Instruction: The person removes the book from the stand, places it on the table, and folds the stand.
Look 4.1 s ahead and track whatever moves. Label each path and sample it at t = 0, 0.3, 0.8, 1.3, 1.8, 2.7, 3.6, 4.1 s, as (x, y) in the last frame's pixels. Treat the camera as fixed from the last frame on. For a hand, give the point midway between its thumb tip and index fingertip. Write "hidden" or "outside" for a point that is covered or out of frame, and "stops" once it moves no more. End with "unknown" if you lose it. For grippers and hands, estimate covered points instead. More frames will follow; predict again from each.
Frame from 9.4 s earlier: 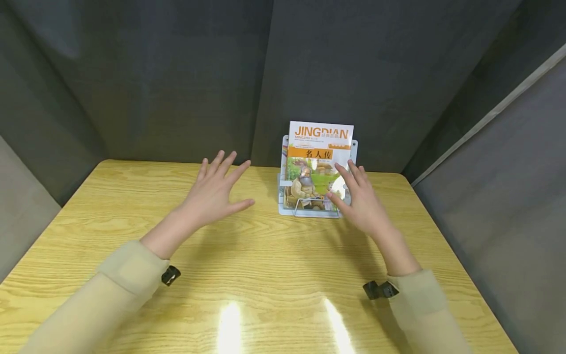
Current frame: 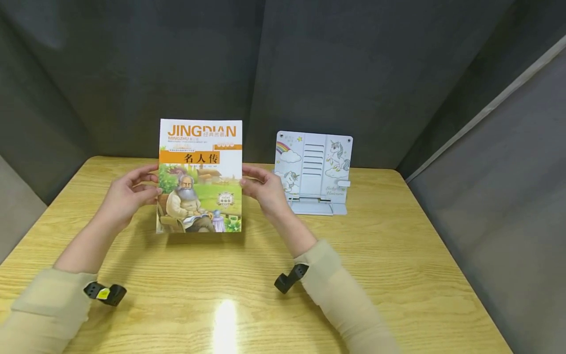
illustrated paperback book: (200, 176) (195, 185) (190, 193) (189, 199) (184, 200) stops
left hand: (173, 177) (170, 185) (168, 192) (168, 195) (164, 197) (161, 198) (175, 187) (194, 182)
right hand: (250, 175) (244, 185) (237, 196) (233, 199) (228, 201) (224, 203) (238, 193) (265, 176)

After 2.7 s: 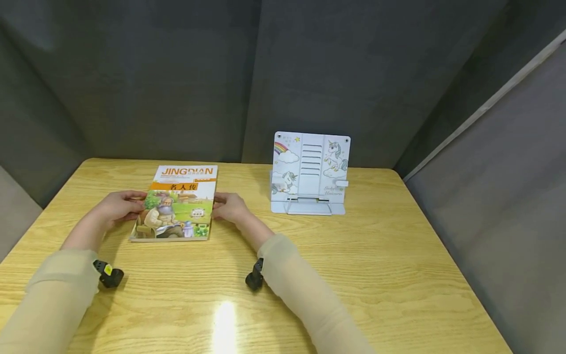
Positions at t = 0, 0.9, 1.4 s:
left hand: (158, 199) (172, 188) (192, 183)
right hand: (222, 204) (236, 194) (263, 177)

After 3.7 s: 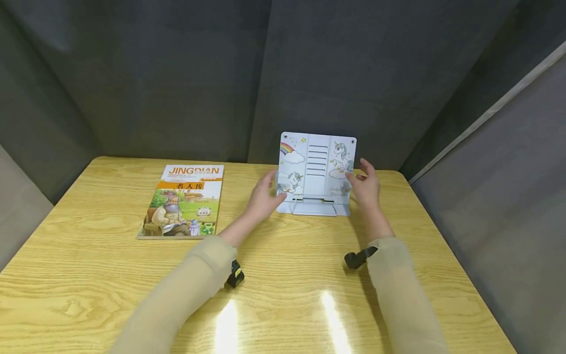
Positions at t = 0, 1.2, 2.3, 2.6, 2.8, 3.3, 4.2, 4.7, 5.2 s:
light blue unicorn book stand: (316, 174) (316, 173) (311, 176) (309, 177) (309, 178) (307, 180) (303, 184) stops
left hand: (290, 180) (287, 171) (283, 174) (282, 175) (281, 177) (281, 179) (276, 186) (274, 190) (272, 194)
right hand: (361, 166) (357, 170) (352, 173) (351, 174) (351, 174) (349, 174) (344, 175) (341, 175) (339, 175)

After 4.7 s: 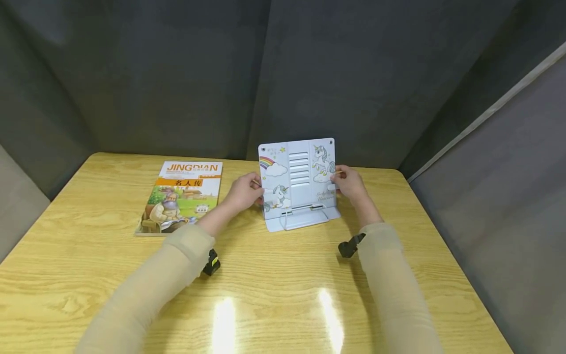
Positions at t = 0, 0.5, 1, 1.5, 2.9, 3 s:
left hand: (272, 188) (271, 192) (269, 195) (271, 198) (274, 206) unknown

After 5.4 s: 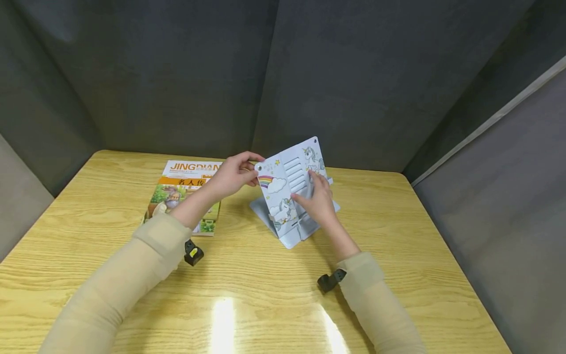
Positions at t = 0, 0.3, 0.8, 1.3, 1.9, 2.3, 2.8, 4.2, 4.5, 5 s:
light blue unicorn book stand: (296, 191) (296, 191) (293, 191) (292, 191) (290, 191) (289, 191) (287, 192) (282, 193) stops
left hand: (270, 168) (269, 169) (269, 172) (269, 174) (268, 178) (269, 180) (269, 184) (267, 191) (266, 191) (268, 184)

